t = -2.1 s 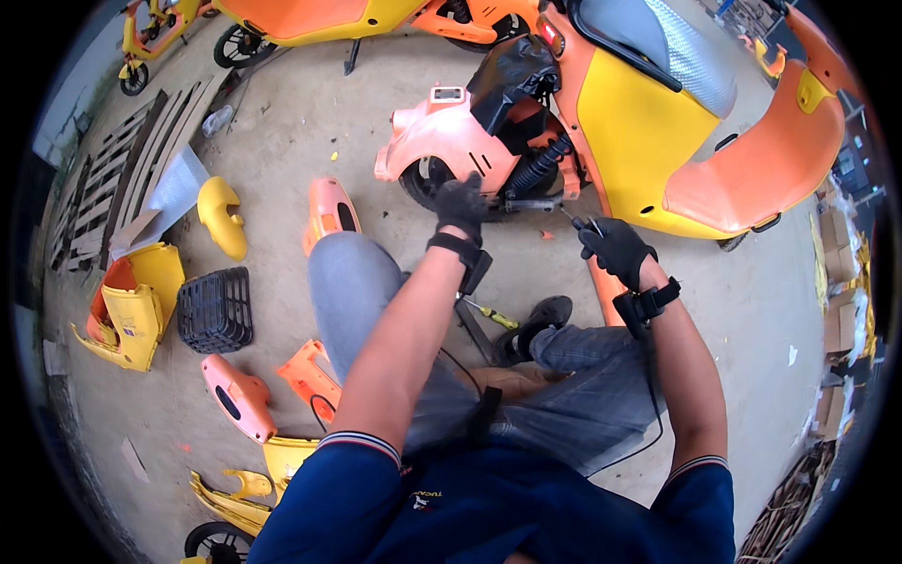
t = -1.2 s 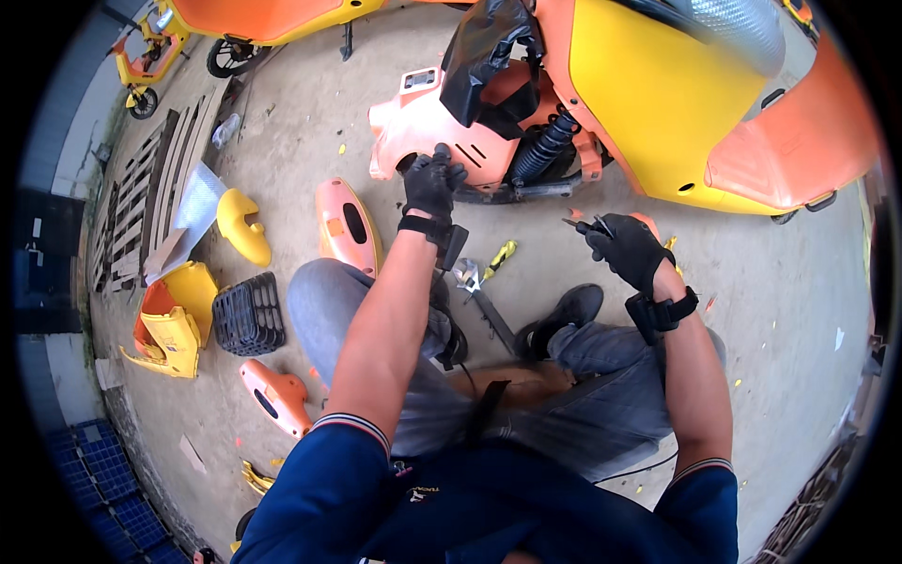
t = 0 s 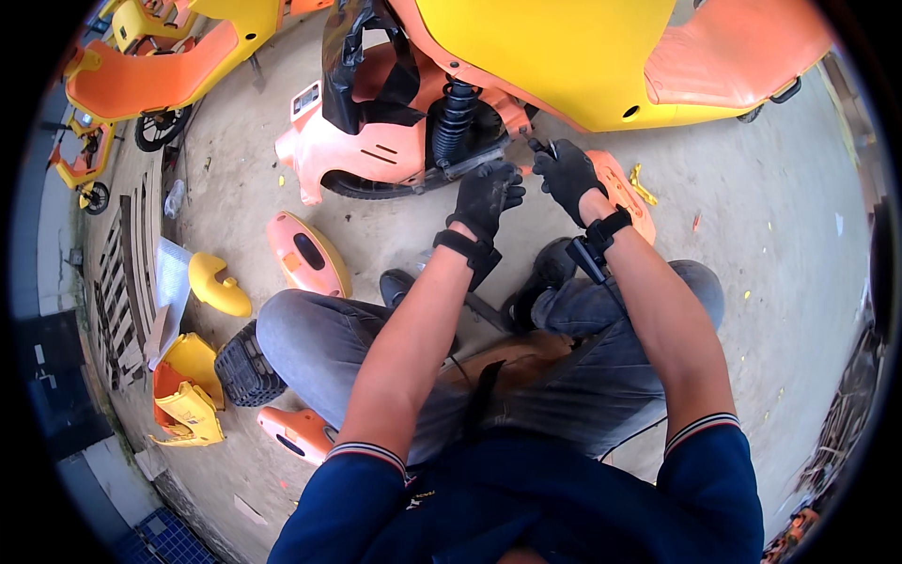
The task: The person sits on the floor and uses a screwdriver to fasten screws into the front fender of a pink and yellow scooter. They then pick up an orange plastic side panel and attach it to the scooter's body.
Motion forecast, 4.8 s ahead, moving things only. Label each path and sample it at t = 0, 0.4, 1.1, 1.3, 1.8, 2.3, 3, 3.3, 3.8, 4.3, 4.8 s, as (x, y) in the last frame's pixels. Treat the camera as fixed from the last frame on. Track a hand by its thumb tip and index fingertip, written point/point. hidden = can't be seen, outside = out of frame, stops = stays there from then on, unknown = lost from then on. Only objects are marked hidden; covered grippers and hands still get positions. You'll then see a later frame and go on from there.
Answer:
slim metal screwdriver tool: (537, 145) (541, 147) (537, 152) (538, 151) (541, 154) (539, 156) (580, 148) (578, 144) (576, 146) (580, 153) (570, 170)
left hand: (510, 169)/(512, 169) (507, 125)/(506, 125) (511, 147)/(516, 149) (530, 154)/(535, 156) (535, 175)/(542, 156) (538, 175)/(541, 161) (532, 151)/(543, 152) stops
right hand: (540, 154)/(543, 164) (541, 156)/(547, 163) (537, 163)/(547, 165) (537, 160)/(551, 162) (535, 163)/(553, 162) (530, 168)/(544, 162) (595, 121)/(582, 132) (598, 117)/(583, 125) (593, 125)/(581, 133) (600, 131)/(587, 144) (580, 160)/(577, 166)

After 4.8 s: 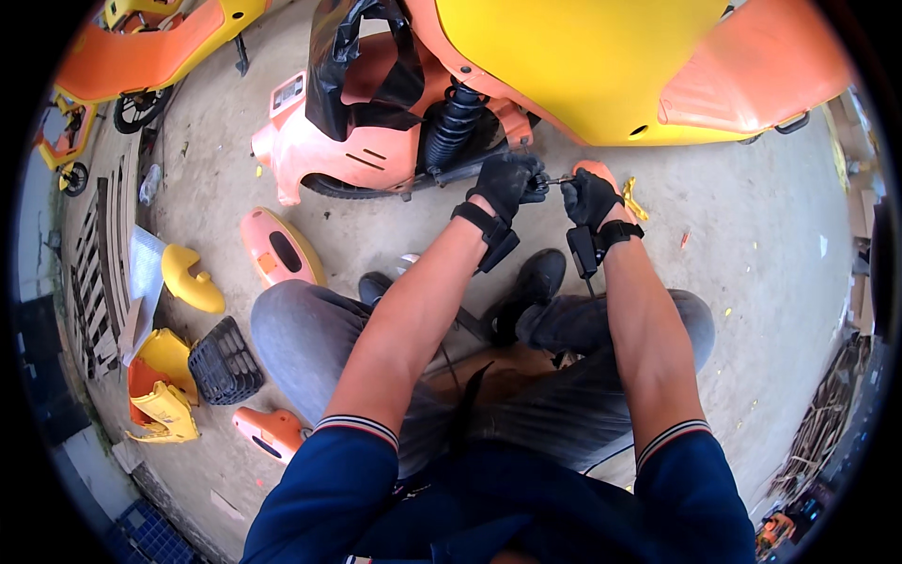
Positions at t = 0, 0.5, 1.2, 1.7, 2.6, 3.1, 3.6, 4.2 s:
slim metal screwdriver tool: (564, 180) (542, 189) (533, 188) (586, 174) hidden hidden (567, 162) (600, 172)
left hand: (534, 166)/(544, 168) (532, 167)/(536, 170) (527, 167)/(527, 169) (538, 163)/(539, 164) (543, 157)/(542, 157) (545, 164)/(542, 170) (552, 160)/(550, 167) (549, 180)/(551, 185)
right hand: (575, 171)/(572, 177) (543, 186)/(543, 197) (524, 198)/(522, 204) (592, 169)/(588, 174) (535, 195)/(523, 188) (545, 165)/(547, 163) (580, 139)/(579, 151) (585, 170)/(576, 173)

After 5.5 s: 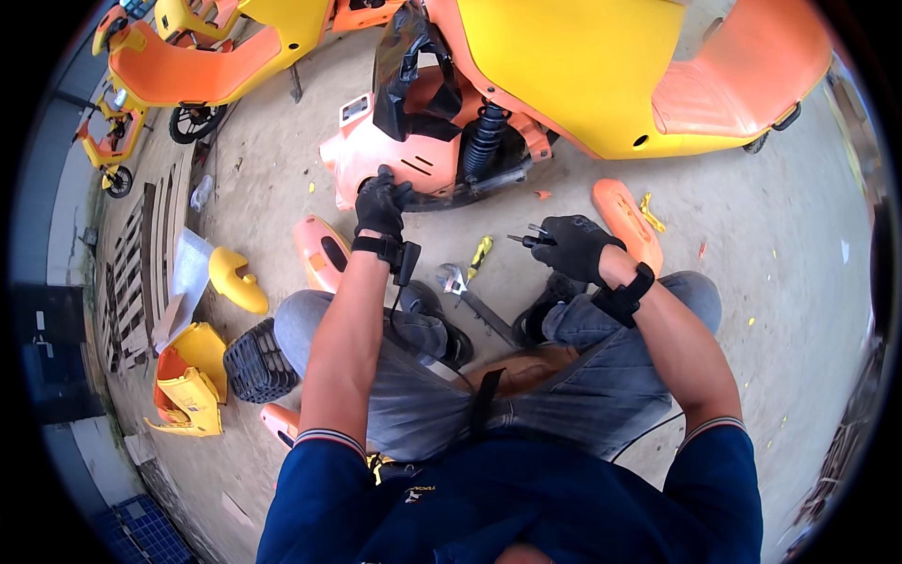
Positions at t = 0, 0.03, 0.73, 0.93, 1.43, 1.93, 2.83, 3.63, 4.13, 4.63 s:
left hand: (381, 166)/(389, 175) (381, 166)/(390, 174) (385, 167)/(393, 173) (385, 170)/(393, 174) (373, 181)/(328, 163) (374, 178)/(349, 177) (373, 184)/(349, 181) (370, 182)/(346, 175) (367, 193)/(341, 178) (362, 108)/(353, 93)

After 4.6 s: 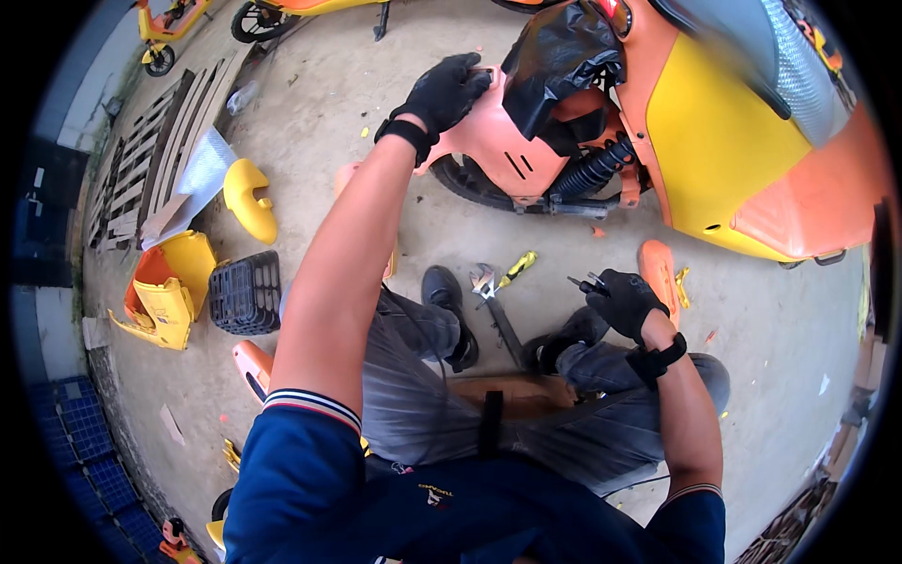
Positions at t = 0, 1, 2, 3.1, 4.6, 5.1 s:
left hand: (480, 79)/(473, 59) (493, 86)/(479, 65) (492, 85)/(476, 66) (489, 172)/(472, 187) (483, 156)/(487, 171) (485, 157)/(481, 171)

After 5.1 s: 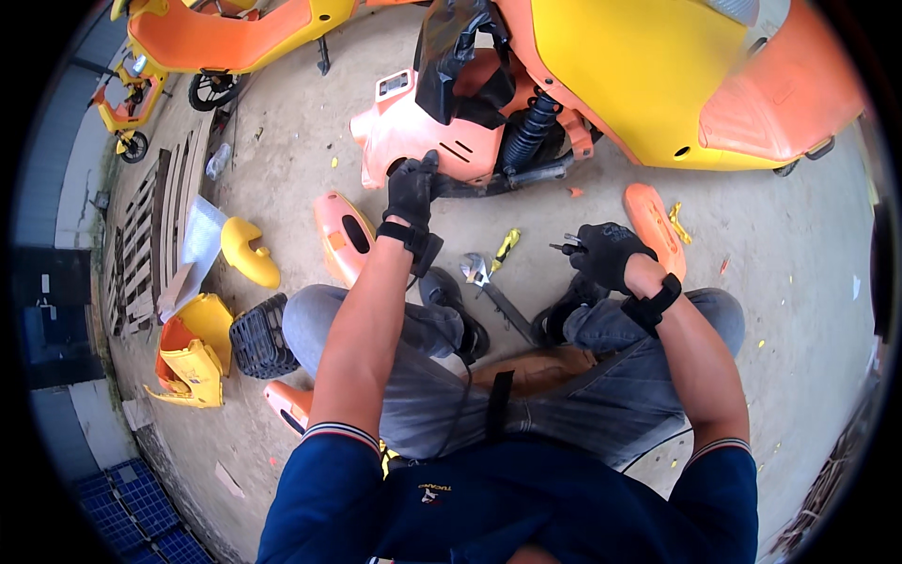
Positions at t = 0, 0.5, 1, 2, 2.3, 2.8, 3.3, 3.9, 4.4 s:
left hand: (432, 153)/(433, 167) (402, 175)/(372, 171) (396, 163)/(371, 157) (396, 166)/(371, 163) (399, 161)/(372, 159) (395, 166)/(372, 164) (443, 178)/(443, 170) (435, 155)/(435, 171) (457, 178)/(461, 176)

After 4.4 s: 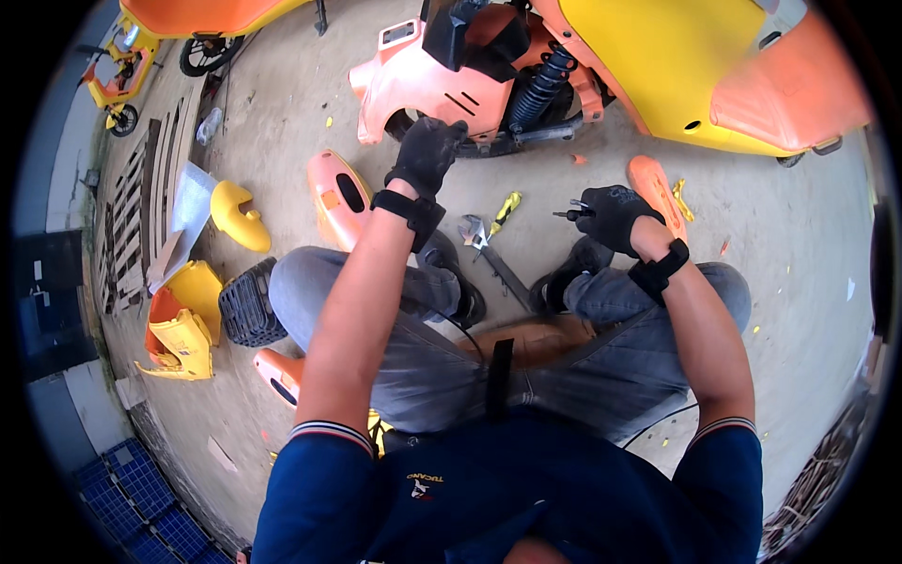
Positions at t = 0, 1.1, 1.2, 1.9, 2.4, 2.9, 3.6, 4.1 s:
slim metal screwdriver tool: (574, 214) (529, 199) (528, 198) (526, 176) (526, 172) (542, 202) (558, 157) (558, 176)
left hand: (461, 133)/(465, 132) (510, 172)/(519, 175) (508, 169)/(518, 167) (504, 173)/(511, 167) (510, 170)/(514, 162) (513, 162)/(519, 160) stops
right hand: (585, 225)/(591, 213) (513, 173)/(511, 182) (513, 170)/(509, 177) (507, 169)/(508, 177) (508, 169)/(507, 171) (540, 165)/(529, 172) (578, 143)/(569, 145) (576, 170)/(569, 171)

